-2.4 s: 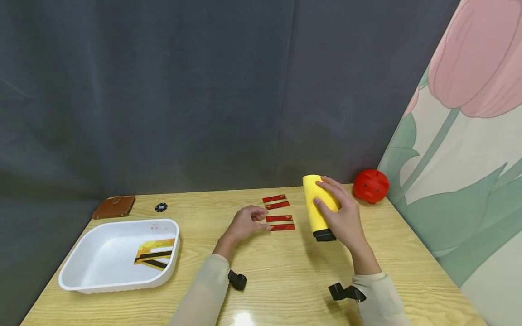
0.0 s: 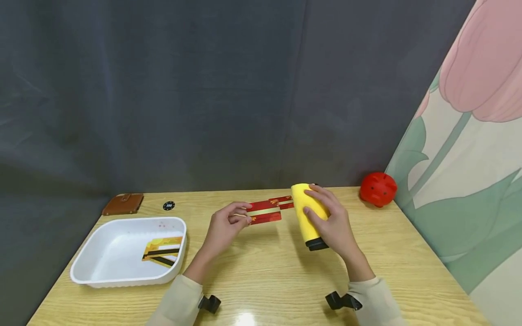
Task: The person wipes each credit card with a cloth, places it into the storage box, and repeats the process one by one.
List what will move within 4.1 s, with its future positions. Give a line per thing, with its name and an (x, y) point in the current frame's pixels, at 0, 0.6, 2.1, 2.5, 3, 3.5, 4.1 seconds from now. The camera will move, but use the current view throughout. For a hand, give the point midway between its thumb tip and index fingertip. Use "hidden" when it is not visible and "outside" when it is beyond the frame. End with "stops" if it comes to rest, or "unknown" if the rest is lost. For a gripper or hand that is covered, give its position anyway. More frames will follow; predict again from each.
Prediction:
folded yellow cloth: (309, 216) (293, 224) (303, 219) (310, 215) (315, 213) stops
right hand: (310, 201) (292, 211) (303, 204) (313, 199) (318, 197) stops

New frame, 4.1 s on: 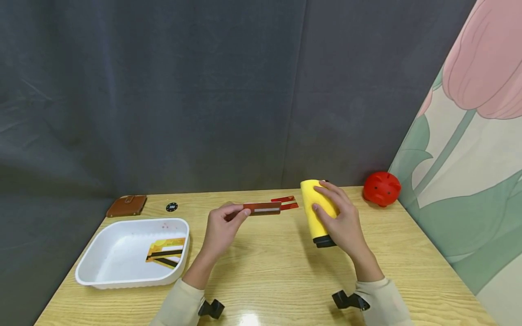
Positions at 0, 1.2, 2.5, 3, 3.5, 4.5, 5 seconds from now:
folded yellow cloth: (317, 213) (313, 215) (281, 233) (298, 223) (318, 213) stops
red credit card: (263, 208) (262, 208) (260, 215) (274, 215) (251, 205) (160, 228) (167, 238)
left hand: (256, 211) (257, 209) (269, 215) (271, 217) (245, 207) (153, 224) (163, 232)
right hand: (319, 197) (316, 199) (280, 219) (299, 208) (321, 198) stops

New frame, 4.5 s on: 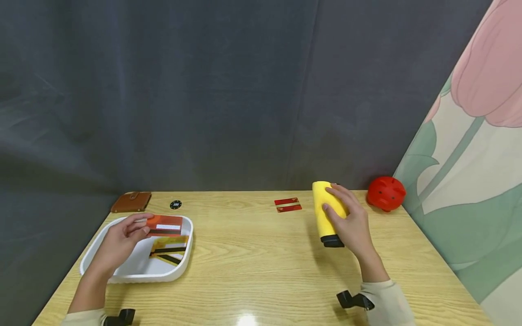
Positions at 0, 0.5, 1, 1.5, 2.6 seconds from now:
red credit card: (165, 225) (171, 236) (172, 239) (172, 239) (171, 250)
left hand: (158, 221) (167, 229) (168, 232) (166, 233) (187, 220)

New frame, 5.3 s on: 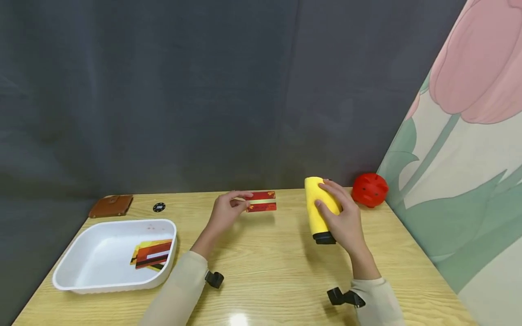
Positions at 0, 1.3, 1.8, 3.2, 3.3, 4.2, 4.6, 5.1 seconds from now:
folded yellow cloth: (319, 210) (283, 227) (273, 234) (298, 220) stops
red credit card: (261, 201) (254, 213) (250, 215) (261, 213) (261, 213) (253, 213) (246, 207) (252, 209)
left hand: (257, 200) (254, 213) (257, 214) (254, 214) (255, 214) (245, 208) (239, 203) (248, 209)
right hand: (323, 194) (283, 213) (273, 220) (300, 206) stops

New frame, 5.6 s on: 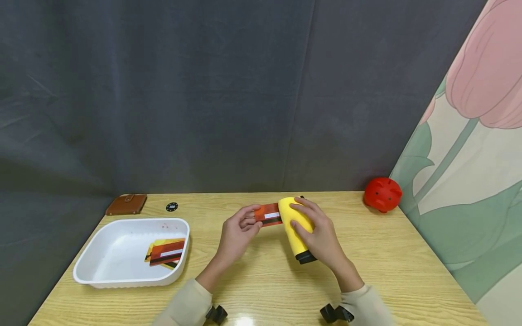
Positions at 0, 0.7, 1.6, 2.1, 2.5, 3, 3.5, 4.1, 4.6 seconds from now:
folded yellow cloth: (296, 230) (282, 238) (312, 222) (315, 221) stops
red credit card: (269, 215) (260, 216) (259, 203) (212, 213) (170, 223) (163, 237) (169, 243) stops
left hand: (267, 216) (270, 217) (254, 203) (204, 211) (160, 220) (156, 229) (167, 235) (163, 238) (162, 238)
right hand: (296, 216) (281, 225) (313, 208) (317, 206) stops

